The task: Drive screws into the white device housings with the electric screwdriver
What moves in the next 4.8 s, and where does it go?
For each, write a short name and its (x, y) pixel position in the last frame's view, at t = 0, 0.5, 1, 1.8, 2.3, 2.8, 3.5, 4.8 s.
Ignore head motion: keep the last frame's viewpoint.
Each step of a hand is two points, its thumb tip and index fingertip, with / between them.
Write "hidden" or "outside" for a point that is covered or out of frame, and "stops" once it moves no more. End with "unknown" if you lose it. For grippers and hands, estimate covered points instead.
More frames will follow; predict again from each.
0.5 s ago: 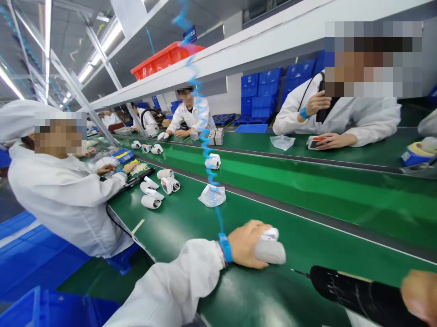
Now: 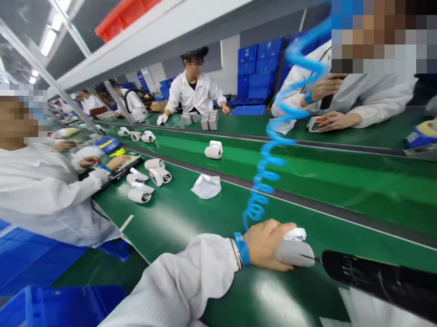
black electric screwdriver: hidden outside outside outside (366, 214) (371, 214) (363, 214) (363, 213)
white device housing with gray cuff: (296, 249) (299, 251) (301, 255) (302, 258) (285, 196) (392, 180) stops
white device housing with gray cuff: (214, 150) (214, 150) (214, 150) (214, 150) (214, 150) (214, 150) (293, 174) (254, 214)
left hand: (295, 273)/(292, 223) (292, 276)/(294, 236) (293, 276)/(297, 239) (291, 277)/(298, 239) (273, 212)/(261, 181) (290, 158)/(272, 145) (267, 164)/(262, 163) (209, 187)/(210, 191)

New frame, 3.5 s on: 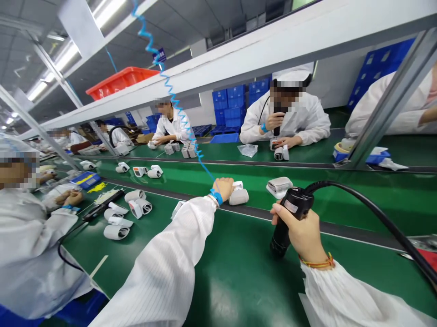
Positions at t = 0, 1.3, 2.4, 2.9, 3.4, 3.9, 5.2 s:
black electric screwdriver: (290, 218) (287, 217) (276, 248) (275, 248) (296, 241) (313, 237) (303, 230)
white device housing with gray cuff: (238, 193) (210, 229) (210, 229) (210, 229) (226, 228) (243, 241) (252, 263)
left hand: (236, 186)/(232, 185) (189, 212)/(190, 216) (256, 287)/(245, 273) (255, 282)/(247, 271) (251, 252)/(230, 214) (250, 267)/(247, 226) (266, 291)/(262, 251)
right hand: (273, 203)/(276, 207) (270, 205)/(274, 209) (282, 230)/(284, 223) (282, 231)/(277, 223) (302, 224)/(301, 216) (319, 227)/(314, 217) (285, 225)/(289, 217)

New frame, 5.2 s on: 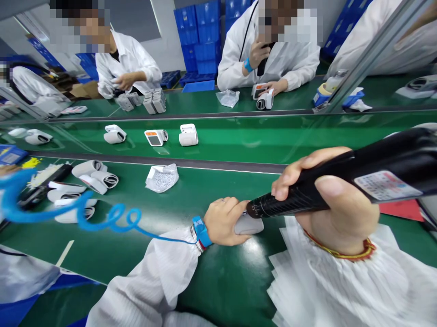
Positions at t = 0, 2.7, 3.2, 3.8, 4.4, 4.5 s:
black electric screwdriver: (345, 182) (282, 170) (283, 173) (299, 171) (348, 211) (351, 210)
white device housing with gray cuff: (249, 223) (331, 135) stops
white device housing with gray cuff: (188, 135) (239, 146) (223, 191) stops
left hand: (254, 235)/(250, 202) (238, 160)/(227, 140) (192, 184)/(186, 170) (165, 178)/(164, 180) (231, 209)/(224, 208) (235, 212)/(228, 212)
right hand: (316, 178)/(312, 166) (263, 161)/(265, 160) (261, 162)/(262, 166) (277, 165)/(277, 163) unknown

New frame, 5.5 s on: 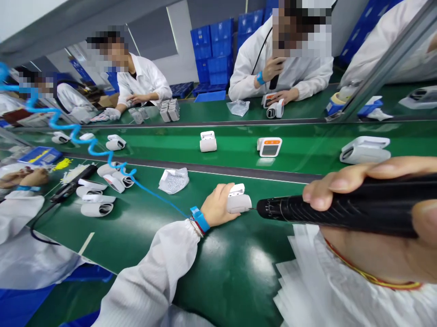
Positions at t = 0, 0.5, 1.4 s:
black electric screwdriver: (352, 205) (360, 190) (346, 182)
white device housing with gray cuff: (238, 199) (253, 221) (253, 223)
left hand: (240, 215)/(235, 185) (256, 235)/(252, 204) (258, 237)/(253, 205)
right hand: (431, 205)/(381, 181) (335, 185)/(327, 172) (309, 180)/(311, 170)

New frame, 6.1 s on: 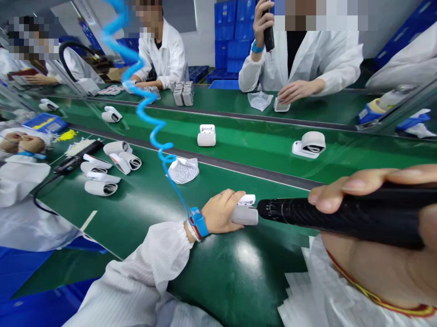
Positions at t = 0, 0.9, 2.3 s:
black electric screwdriver: (352, 214) (340, 191) hidden
white device housing with gray cuff: (244, 211) (248, 220) (253, 144)
left hand: (243, 226)/(245, 193) (248, 229)/(250, 201) (244, 139)/(240, 127)
right hand: outside/(411, 185) (318, 179)/(322, 172) unknown

